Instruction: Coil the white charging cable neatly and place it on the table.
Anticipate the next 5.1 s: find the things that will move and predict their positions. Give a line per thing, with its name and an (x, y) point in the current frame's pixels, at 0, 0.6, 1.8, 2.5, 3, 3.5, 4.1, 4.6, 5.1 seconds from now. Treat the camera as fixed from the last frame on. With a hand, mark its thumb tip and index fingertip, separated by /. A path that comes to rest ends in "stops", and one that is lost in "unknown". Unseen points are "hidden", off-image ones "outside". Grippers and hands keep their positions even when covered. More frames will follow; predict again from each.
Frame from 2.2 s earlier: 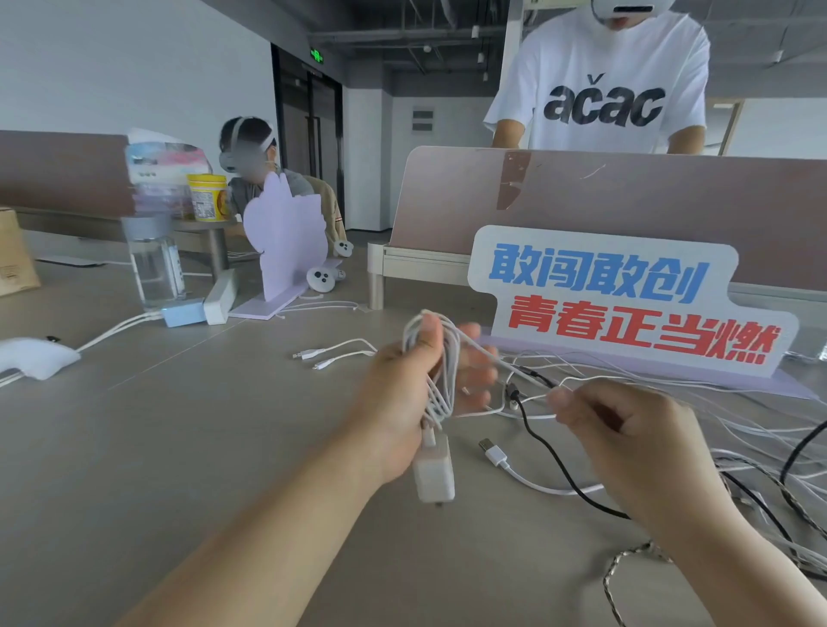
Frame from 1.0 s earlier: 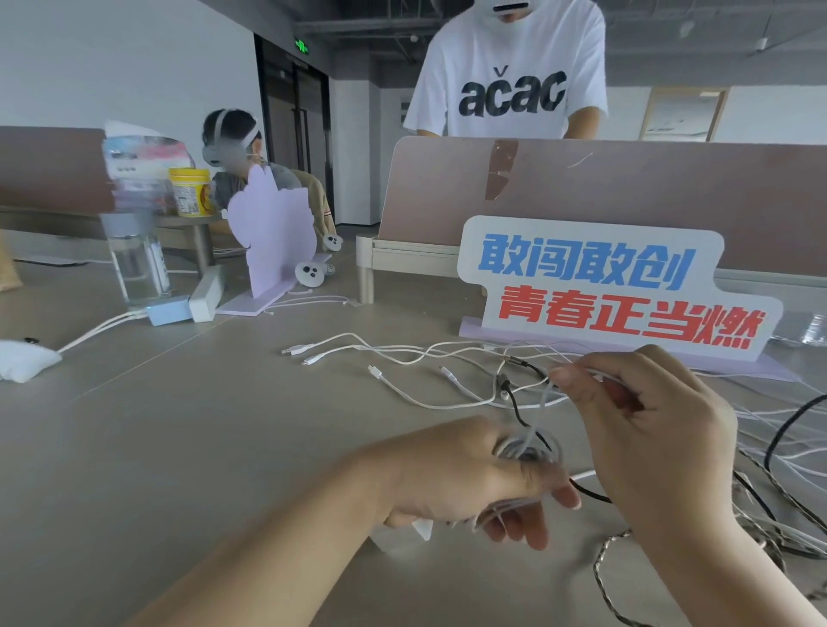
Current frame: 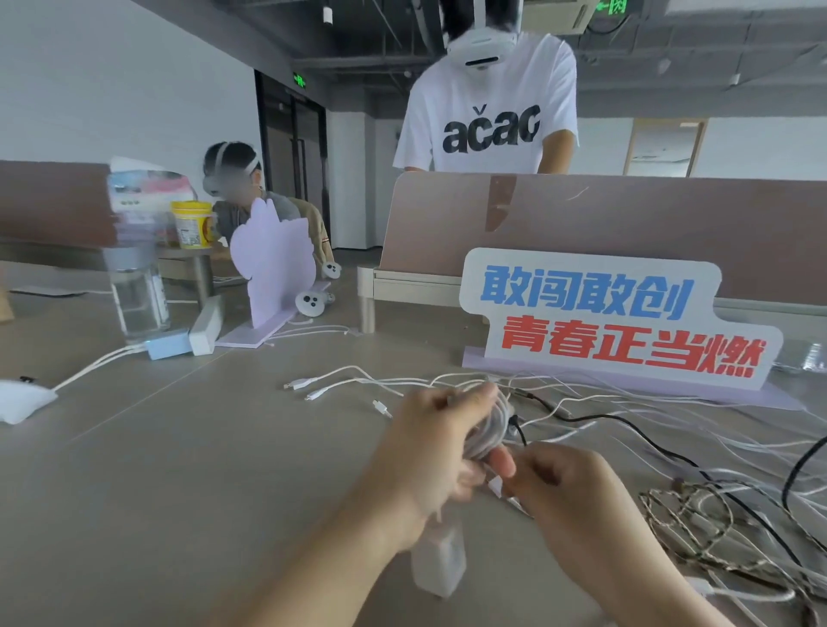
white cable with wall charger: (483, 433) (428, 409) (477, 441) (415, 433) (549, 504) (541, 500) (510, 430) (491, 430) (471, 413)
left hand: (500, 390)/(515, 429) (443, 359)/(454, 388) (458, 413)/(497, 397) (459, 377)/(468, 378) (576, 452)/(580, 430) (514, 457)/(566, 444) (511, 384)/(541, 416) (493, 398)/(490, 433) (472, 382)/(479, 409)
right hand: (490, 460)/(516, 504) (486, 461)/(527, 495) (519, 454)/(523, 475) (496, 460)/(510, 486) (534, 433)/(537, 451) (511, 465)/(498, 484) (510, 456)/(515, 468) (500, 466)/(500, 508) (510, 441)/(498, 454)

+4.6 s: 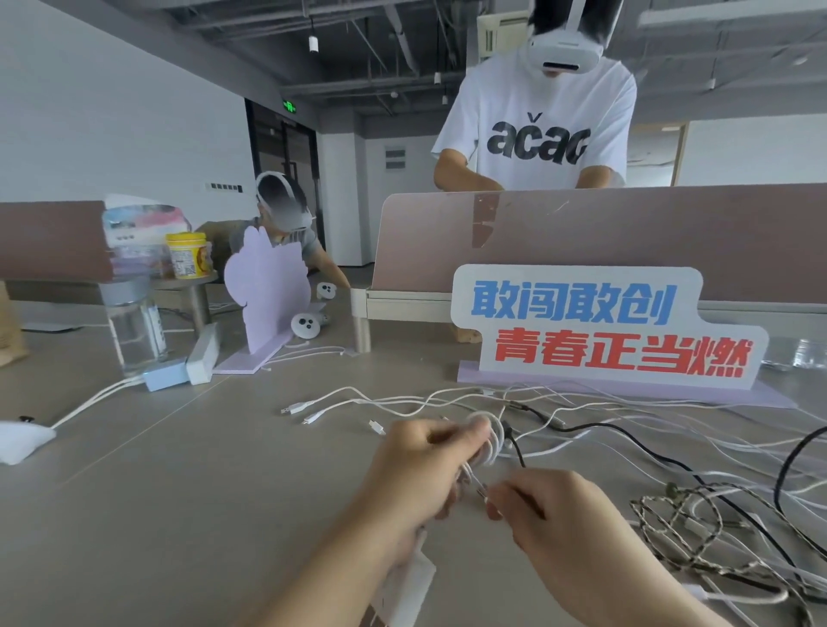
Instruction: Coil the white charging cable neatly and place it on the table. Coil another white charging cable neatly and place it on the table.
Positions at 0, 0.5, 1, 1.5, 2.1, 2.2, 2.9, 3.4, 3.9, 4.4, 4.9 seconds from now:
white cable with wall charger: (481, 446) (459, 431) (491, 462) (504, 453) (515, 449) (512, 441) (507, 449) (506, 448) (408, 390) (335, 365) (343, 379)
left hand: (482, 414)/(480, 449) (461, 400)/(469, 426) (501, 412)/(524, 445) (507, 426)/(537, 439) (511, 437)/(531, 457) (507, 434)/(536, 449) (499, 432)/(525, 437) (490, 431)/(504, 432) (416, 354)/(440, 361) (325, 355)/(321, 341) (319, 366)/(308, 364)
right hand: (490, 482)/(491, 524) (497, 458)/(485, 471) (497, 450)/(503, 445) (516, 447)/(505, 450) (529, 462)/(517, 476) (527, 462)/(509, 464) (521, 453)/(494, 450) (536, 450)/(527, 462) (406, 512)/(410, 470) (394, 370)/(393, 357) (386, 369)/(396, 352)

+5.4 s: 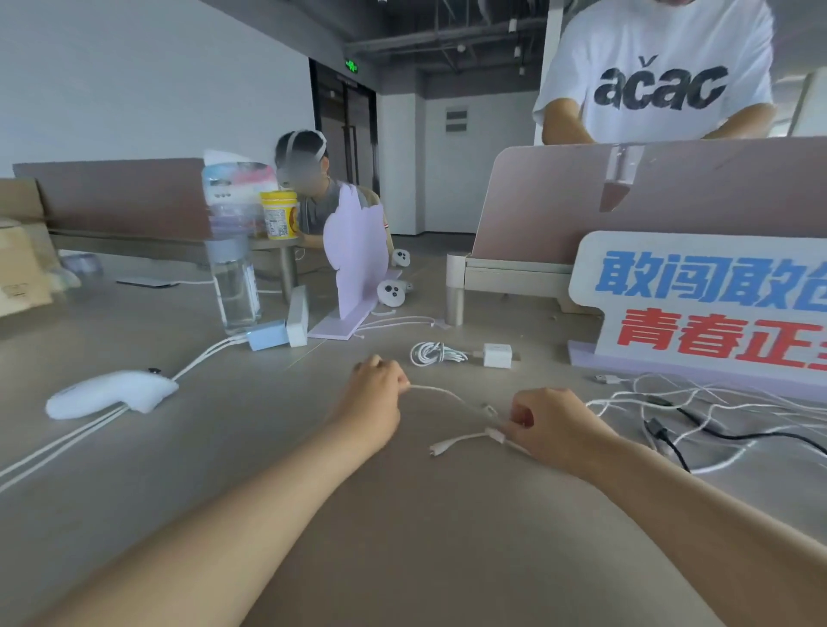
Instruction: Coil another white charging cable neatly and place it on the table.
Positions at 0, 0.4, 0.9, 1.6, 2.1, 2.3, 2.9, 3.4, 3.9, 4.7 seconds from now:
long white charging cable: (439, 390) (473, 433) (426, 419) (488, 381) (490, 386) (493, 372) (485, 388) (412, 381) (397, 369) (368, 378)
white multi-head cable: (498, 437) (617, 505) (559, 495) (616, 523) (615, 555) (608, 551) (618, 561) (621, 551) (614, 549) (600, 527)
left hand: (384, 387)/(402, 381) (356, 414)/(366, 402) (532, 438)/(532, 391) (372, 360)/(375, 348) (593, 406)/(608, 405) (472, 356)/(489, 346) (580, 412)/(585, 426) (496, 342)/(516, 334) (446, 340)/(474, 356) (417, 339)/(429, 323)
right hand: (497, 418)/(517, 432) (671, 457)/(656, 460) (582, 454)/(569, 373) (646, 432)/(658, 469) (598, 433)/(587, 445) (616, 436)/(652, 479) (591, 440)/(593, 465) (650, 417)/(638, 437) (637, 423)/(656, 466) (655, 426)/(665, 459)

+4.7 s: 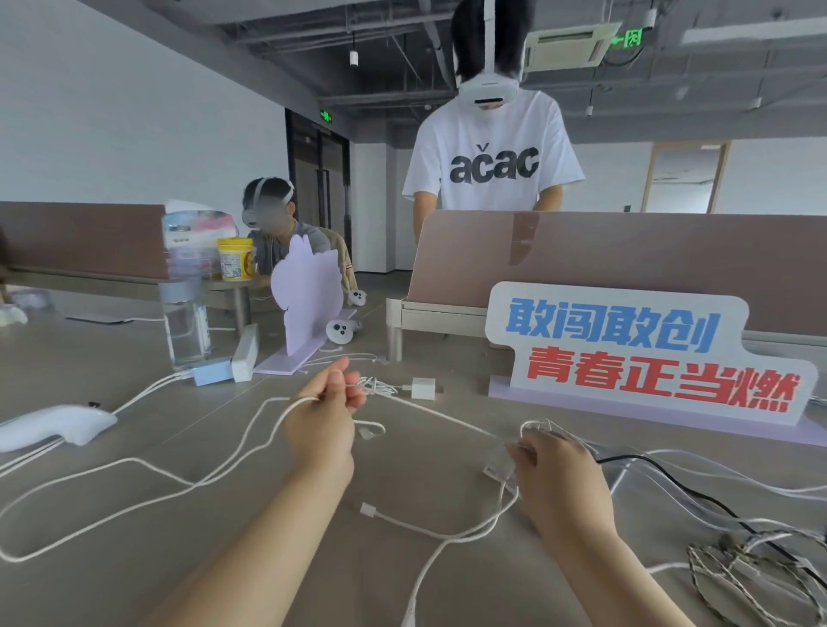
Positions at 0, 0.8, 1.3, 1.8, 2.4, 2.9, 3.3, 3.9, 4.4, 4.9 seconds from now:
long white charging cable: (291, 407) (323, 409) (316, 405) (306, 400) (358, 430) (289, 406) (360, 430) (327, 436) (348, 435) (340, 483)
white multi-head cable: (476, 530) (482, 510) (477, 497) (472, 497) (466, 505) (512, 516) (500, 538) (517, 527) stops
left hand: (333, 373)/(345, 359) (376, 378)/(393, 368) (361, 367)/(369, 348) (350, 371)/(376, 368) (436, 404)/(457, 396) (342, 359)/(355, 340) (442, 397)/(469, 391) (404, 392)/(416, 417) (424, 373)/(470, 441) (495, 464)/(497, 501)
right hand: (523, 443)/(527, 470) (492, 456)/(504, 469) (537, 436)/(524, 433) (546, 436)/(525, 441) (478, 448)/(473, 457) (538, 429)/(537, 453) (482, 438)/(485, 464) (557, 421)/(540, 404) (479, 444)/(469, 482) (505, 440)/(488, 456)

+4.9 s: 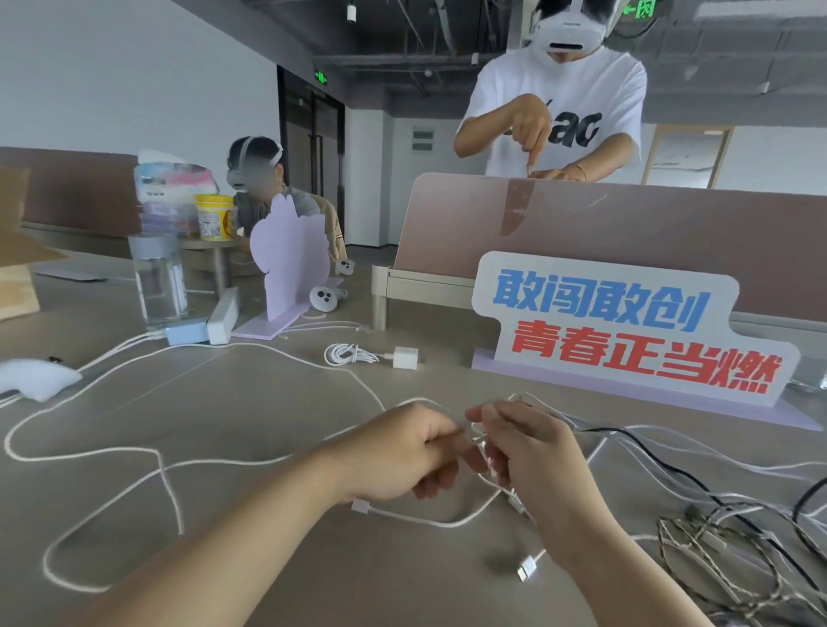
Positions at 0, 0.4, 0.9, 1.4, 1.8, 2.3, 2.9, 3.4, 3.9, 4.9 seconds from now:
long white charging cable: (310, 446) (404, 291) (419, 353) (411, 431) (474, 459) (471, 453) (426, 373) (401, 377) (394, 415) (407, 372)
left hand: (471, 431)/(470, 468) (374, 290)/(381, 301) (418, 341)/(450, 365) (388, 350)/(381, 373) (496, 467)/(500, 473) (482, 479)/(501, 493) (430, 359)/(458, 400) (366, 328)/(420, 345) (382, 359)/(387, 391) (404, 339)/(438, 374)
right hand: (482, 408)/(464, 423) (519, 377)/(521, 403) (464, 414)/(452, 427) (506, 435)/(508, 441) (486, 421)/(502, 419) (477, 423)/(499, 424) (495, 418)/(494, 435) (468, 437)/(481, 480) (521, 405)/(516, 416) (482, 413)/(473, 444)

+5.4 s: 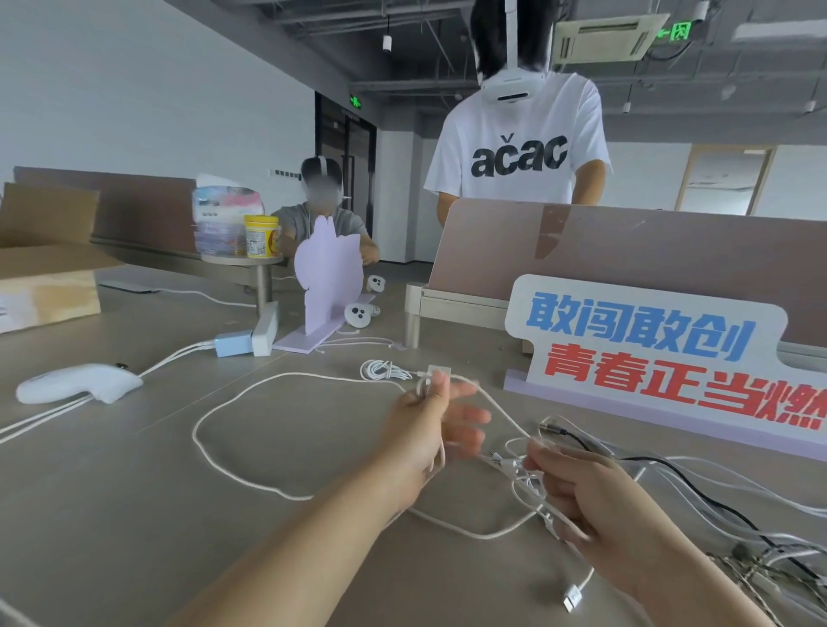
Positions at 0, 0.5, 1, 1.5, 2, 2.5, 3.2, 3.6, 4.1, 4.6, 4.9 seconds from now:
long white charging cable: (437, 407) (420, 422) (501, 495) (428, 394) (463, 455) (489, 436) (466, 427) (495, 461) (381, 385) (452, 443) (513, 492)
left hand: (439, 364)/(479, 389) (401, 348)/(419, 378) (520, 412)/(537, 500) (409, 344)/(454, 359) (458, 379)/(469, 423) (508, 420)/(517, 471) (485, 398)/(474, 444) (524, 434)/(522, 487) (346, 342)/(389, 335) (475, 405)/(462, 451) (560, 515)/(527, 532)
right hand: (527, 449)/(522, 471) (512, 470)/(544, 512) (517, 451)/(524, 452) (522, 451)/(519, 472) (513, 449)/(516, 456) (517, 433)/(528, 465) (521, 440)/(518, 455) (514, 427)/(526, 470) (547, 426)/(548, 463) (540, 427)/(543, 449) (548, 420)/(554, 443)

